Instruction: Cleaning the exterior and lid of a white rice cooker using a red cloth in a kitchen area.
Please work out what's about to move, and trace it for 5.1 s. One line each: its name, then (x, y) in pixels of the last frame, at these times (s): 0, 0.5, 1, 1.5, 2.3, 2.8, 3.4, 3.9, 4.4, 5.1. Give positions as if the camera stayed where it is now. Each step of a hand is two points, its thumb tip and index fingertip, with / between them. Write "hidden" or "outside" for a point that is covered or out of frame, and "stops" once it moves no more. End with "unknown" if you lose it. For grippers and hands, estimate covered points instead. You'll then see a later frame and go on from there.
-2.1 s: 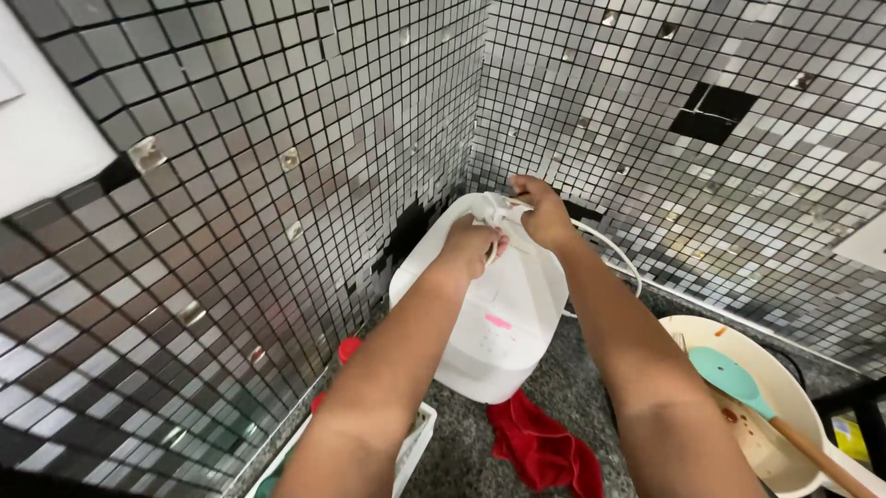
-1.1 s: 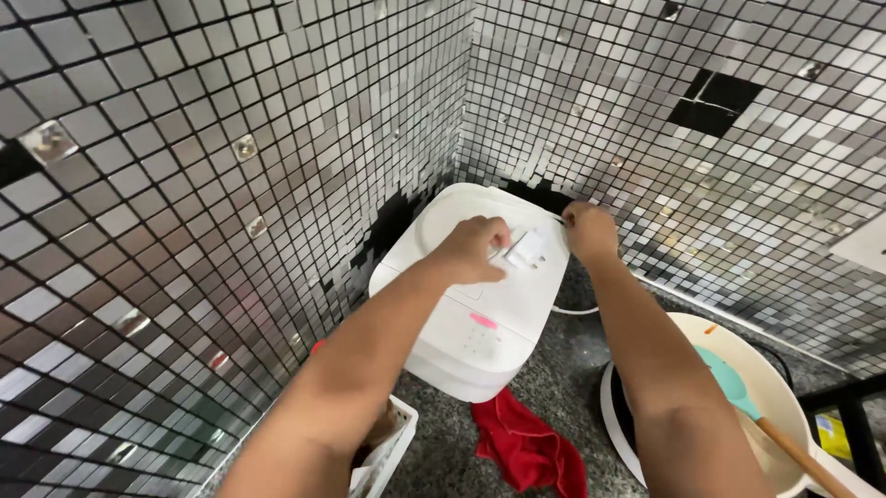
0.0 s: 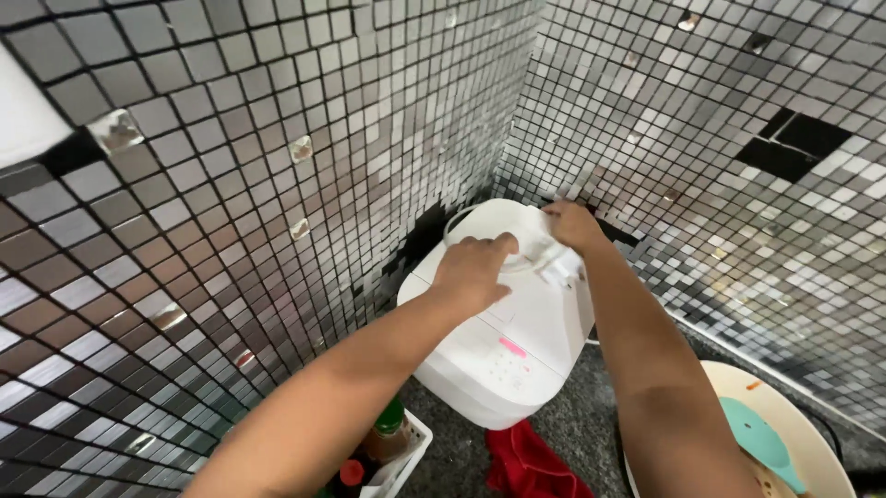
red cloth: (533, 468) (533, 468) (533, 468) (533, 468) (533, 468) (513, 453) (551, 411) (479, 333) (473, 354) (501, 376)
white power cord with plug: (556, 264) (552, 283) (548, 280) (536, 257) (553, 272) stops
left hand: (503, 286)/(509, 255) (470, 302)/(487, 269) (443, 262)/(444, 262) (439, 282)/(447, 278) (477, 322)/(502, 284) (504, 463)/(538, 394) outside outside/(433, 473) (392, 457)/(413, 414) (496, 483)/(485, 414)
right hand: (556, 215)/(544, 209) (548, 227)/(538, 207) (559, 312)/(547, 277) (546, 281)/(542, 234) (580, 347)/(551, 288) outside (618, 478)/(613, 475) (435, 463)/(433, 440) (429, 437)/(416, 405) (457, 460)/(467, 429)

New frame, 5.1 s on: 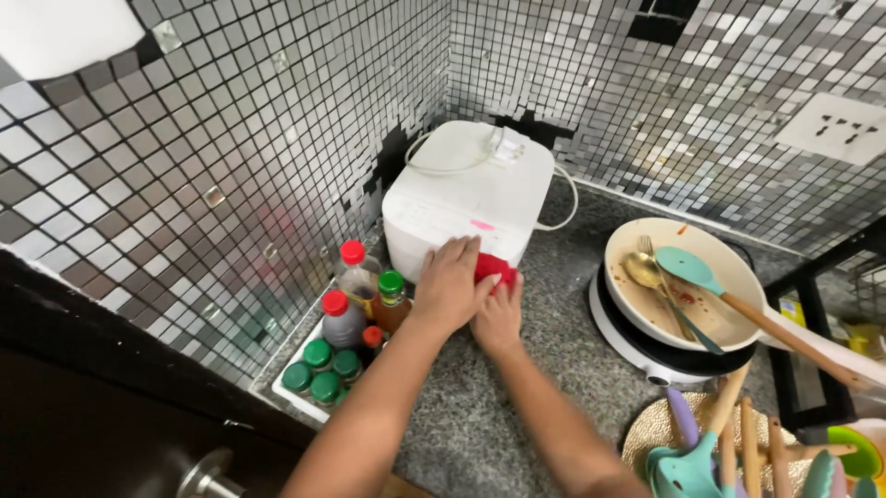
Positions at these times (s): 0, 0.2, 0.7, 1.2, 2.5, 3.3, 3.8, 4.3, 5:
red cloth: (496, 270) (515, 270) (536, 246) (489, 307) (505, 288) (487, 334) (500, 307) (527, 255) (513, 265)
left hand: (493, 277)/(475, 234) (484, 271)/(473, 241) (453, 284)/(475, 241) (456, 279)/(473, 243) (444, 293)/(478, 240) stops
right hand: (466, 300)/(469, 274) (483, 276)/(499, 255) (538, 223)/(511, 212) (512, 266)/(494, 248) (522, 261)/(497, 250) (483, 309)/(506, 292) (504, 288)/(523, 267) (534, 233)/(540, 216) (527, 239)/(536, 221)

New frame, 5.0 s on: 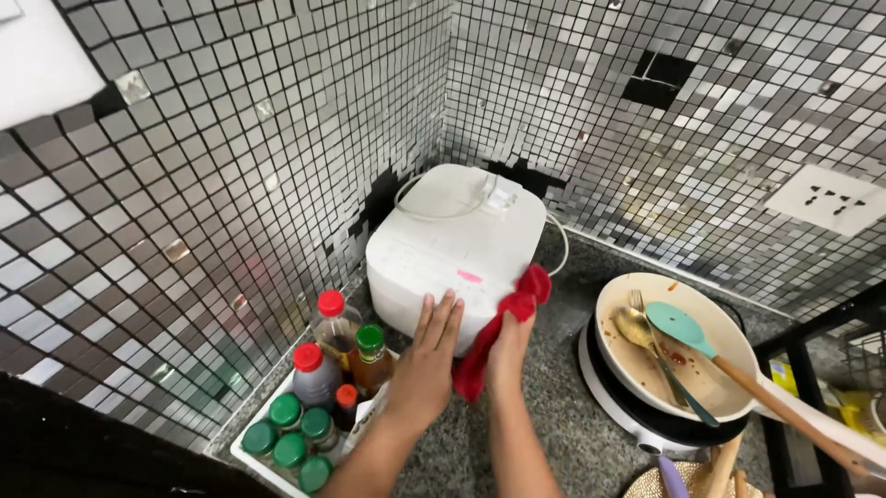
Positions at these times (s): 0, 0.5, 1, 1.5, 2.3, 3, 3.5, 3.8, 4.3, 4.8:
red cloth: (501, 325) (535, 210) (535, 277) (473, 292) (420, 317) (529, 387) (551, 404) stops
left hand: (431, 360)/(460, 300) (432, 352)/(461, 295) (427, 364)/(463, 301) (442, 360)/(438, 310) (413, 438)/(437, 393) (496, 441)/(504, 405) (519, 348)/(438, 333) (509, 316)/(427, 320) (492, 312)/(427, 323) (480, 306)/(417, 319)
right hand: (516, 301)/(526, 282) (535, 204)/(540, 188) (545, 252)/(525, 248) (451, 317)/(461, 278) (402, 332)/(369, 304) (531, 410)/(508, 389) (550, 251)/(546, 242) (548, 190)/(551, 183) (543, 197)/(546, 203) (551, 197)/(547, 198)

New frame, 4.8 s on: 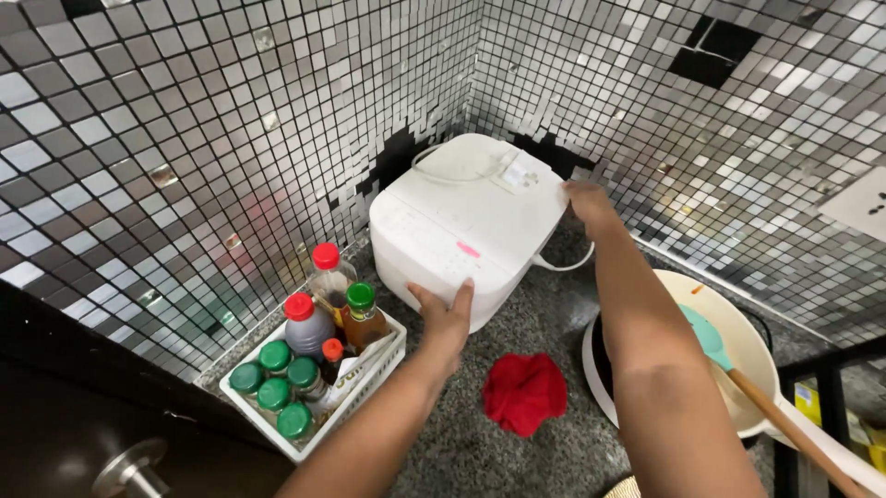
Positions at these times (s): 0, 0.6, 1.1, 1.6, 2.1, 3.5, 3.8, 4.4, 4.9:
white rice cooker: (467, 230) (462, 234) (475, 248) (480, 246) (475, 242) (494, 234) (494, 227) (494, 234) (515, 234)
white power cord with plug: (519, 174) (519, 174) (519, 174) (519, 174) (514, 171) (475, 260) (473, 247) (471, 252) (473, 234)
left hand: (470, 284)/(407, 290) (468, 285)/(404, 298) (470, 296)/(399, 297) (470, 289)/(398, 291) (497, 295)/(401, 265) (470, 276)/(459, 238) (476, 263)/(456, 229) (472, 270)/(453, 234) (467, 252)/(455, 213)
right hand: (567, 182)/(563, 182) (534, 167)/(536, 171) (562, 192)/(562, 194) (576, 204)/(579, 203) (503, 186)/(510, 159) (585, 181)/(588, 173) (548, 157)/(556, 150) (533, 170)/(551, 166) (565, 181)/(589, 173)

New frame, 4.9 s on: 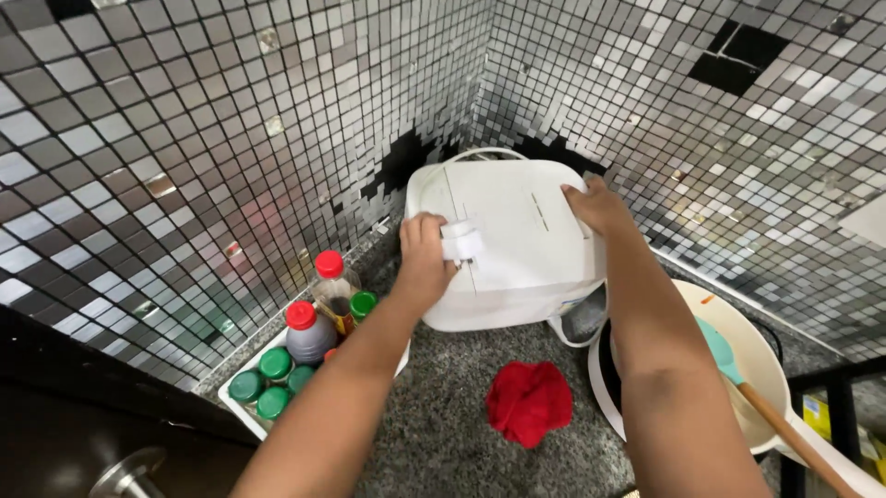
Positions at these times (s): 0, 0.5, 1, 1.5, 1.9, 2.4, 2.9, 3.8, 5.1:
white rice cooker: (507, 243) (514, 238) (526, 234) (518, 240) (517, 238) (518, 226) (519, 215) (507, 208) (507, 208)
white power cord with plug: (461, 242) (470, 220) (481, 204) (472, 233) (458, 233) (461, 220) (458, 192) (463, 198) (448, 136)
left hand: (453, 263)/(440, 221) (460, 243)/(448, 200) (464, 222)/(467, 179) (448, 250)/(472, 210) (436, 260)/(451, 208) (441, 245)/(452, 190) (439, 191)/(453, 162) (437, 205)/(465, 165) (441, 165)/(446, 148)
right hand: (561, 187)/(588, 179) (577, 193)/(607, 187) (599, 209)/(634, 207) (568, 327)/(600, 253) (555, 300)/(615, 240) (550, 298)/(612, 230) (531, 302)/(607, 237) (594, 264)/(585, 267) (624, 214)/(624, 207)

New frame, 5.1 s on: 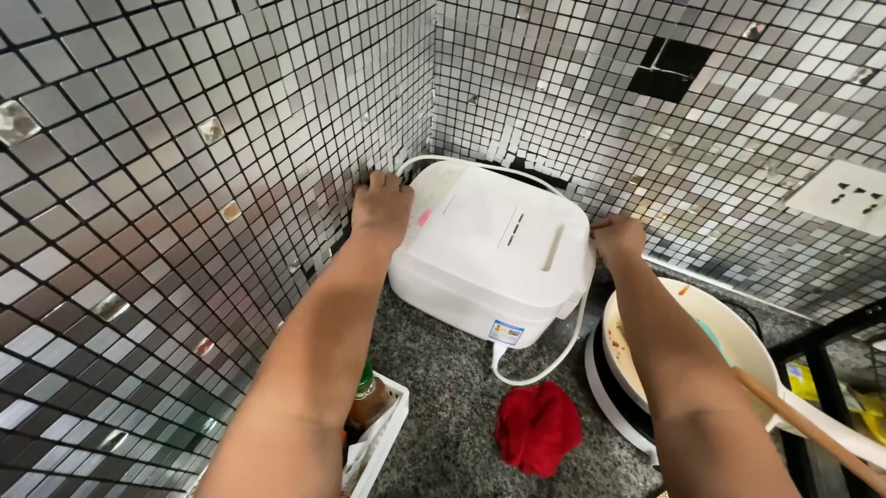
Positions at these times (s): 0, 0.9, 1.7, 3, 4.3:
red cloth: (537, 427) (537, 427) (494, 399) (442, 360) (502, 418)
white power cord with plug: (401, 180) (407, 186) (363, 202) stops
left hand: (399, 216)/(401, 197) (419, 220)/(420, 210) outside/(432, 465) (344, 495)/(359, 471) outside/(400, 470)
right hand: (596, 232)/(595, 225) (590, 216)/(580, 234) (490, 462)/(492, 419) (393, 394)/(409, 353) (440, 447)/(462, 406)

